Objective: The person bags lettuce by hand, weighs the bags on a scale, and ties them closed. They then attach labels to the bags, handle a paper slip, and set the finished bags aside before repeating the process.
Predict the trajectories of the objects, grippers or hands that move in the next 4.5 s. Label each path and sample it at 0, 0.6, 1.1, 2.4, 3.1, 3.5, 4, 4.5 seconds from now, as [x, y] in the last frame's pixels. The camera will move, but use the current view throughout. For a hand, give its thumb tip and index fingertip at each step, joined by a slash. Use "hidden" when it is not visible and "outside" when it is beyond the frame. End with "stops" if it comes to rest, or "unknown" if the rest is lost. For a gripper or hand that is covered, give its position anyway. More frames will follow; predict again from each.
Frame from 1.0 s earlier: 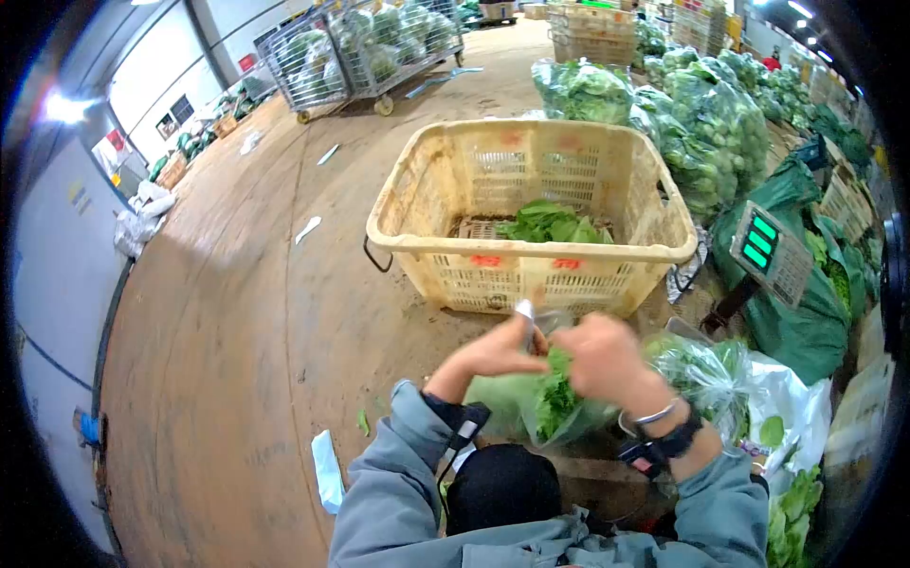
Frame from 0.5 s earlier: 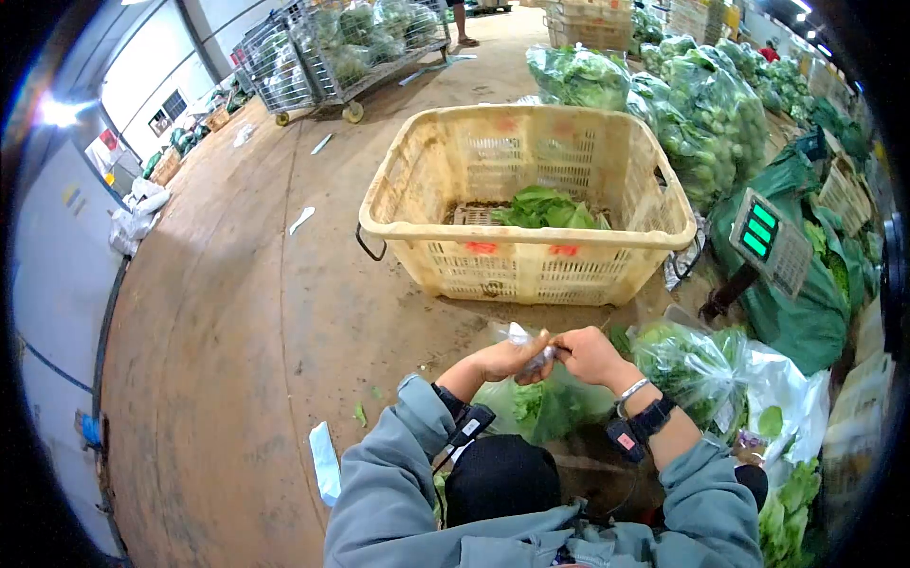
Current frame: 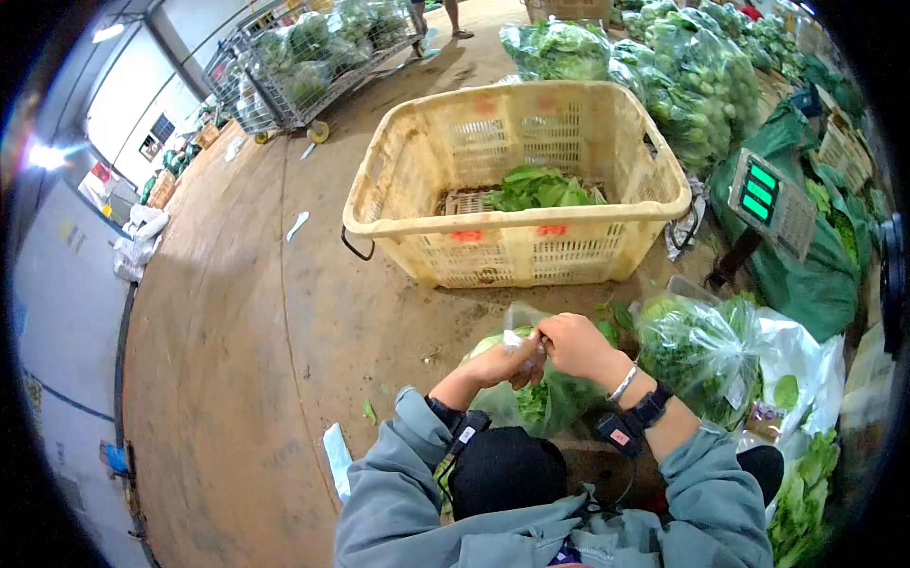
clear bag of pale lettuce: [535, 386] [543, 377] [533, 377] [572, 352] [560, 363] [556, 371] [613, 376] [755, 365]
clear bag of green lettuce: [697, 355] [697, 355] [697, 355] [697, 355] [697, 355] [690, 359] [711, 376] [822, 426]
left hand: [535, 329]/[537, 362] [510, 350]/[517, 348] [514, 331]/[520, 321] [533, 360]/[534, 347] [517, 342]/[514, 343] [527, 355]/[520, 351] [588, 328]/[606, 318] [772, 298]/[779, 290]
right hand: [547, 342]/[538, 332] [540, 323]/[540, 326] [532, 288]/[518, 298] [511, 339]/[515, 328] [530, 348]/[526, 343] [750, 363]/[758, 358] [747, 374]/[753, 361] [855, 434]/[861, 425]

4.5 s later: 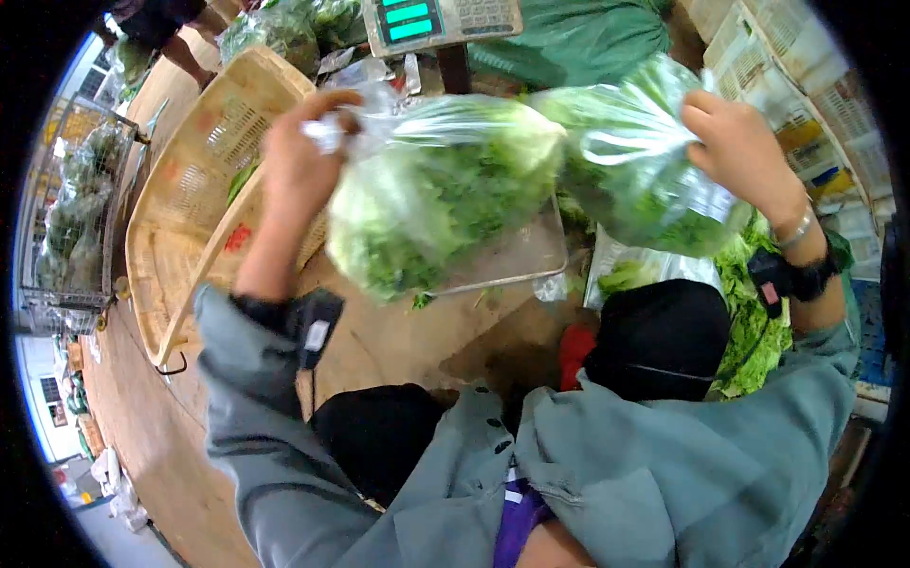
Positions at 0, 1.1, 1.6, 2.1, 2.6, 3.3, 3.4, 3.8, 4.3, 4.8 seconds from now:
clear bag of pale lettuce: [438, 192] [480, 197] [480, 197] [503, 196] [527, 186] [503, 179] [501, 195] [456, 213] [482, 192] [287, 402]
clear bag of green lettuce: [647, 163] [294, 335] [294, 322] stops
light blue label backing paper: [331, 412] [331, 412] [331, 412] [331, 412] [331, 412] [331, 412] [331, 412] [331, 412] [350, 407] [258, 476]
white printed label: hidden hidden hidden hidden hidden hidden hidden [304, 410] [366, 410] [269, 472]
left hand: [373, 125]/[382, 107] [253, 377]/[257, 373] [312, 277]/[318, 249] [496, 157]/[491, 148] [499, 158]/[504, 142] [484, 141]/[488, 166] [474, 197]/[470, 221] [211, 289]/[227, 272] [342, 406]/[340, 419] [249, 489]/[249, 473]
right hand: [712, 140]/[712, 123] [267, 325]/[270, 322] [480, 90]/[493, 89] [511, 146]/[501, 139] [498, 140]/[506, 134] [502, 96]/[500, 101] [530, 113]/[529, 120] [512, 154]/[512, 131] [505, 153]/[500, 144] [289, 399]/[287, 388]

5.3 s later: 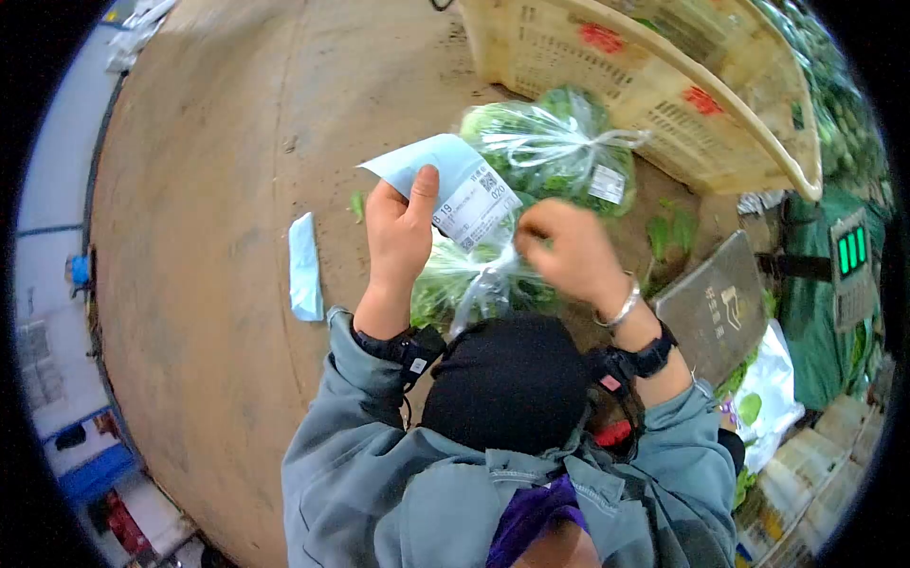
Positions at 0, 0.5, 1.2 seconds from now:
light blue label backing paper: [434, 173] [503, 218] [296, 307]
white printed label: [476, 206] [521, 247] [565, 259]
left hand: [432, 166]/[441, 165] [490, 190]/[494, 187] [290, 313]/[293, 307]
right hand: [521, 235]/[525, 206] [547, 231]/[549, 216] [571, 249]/[581, 240]

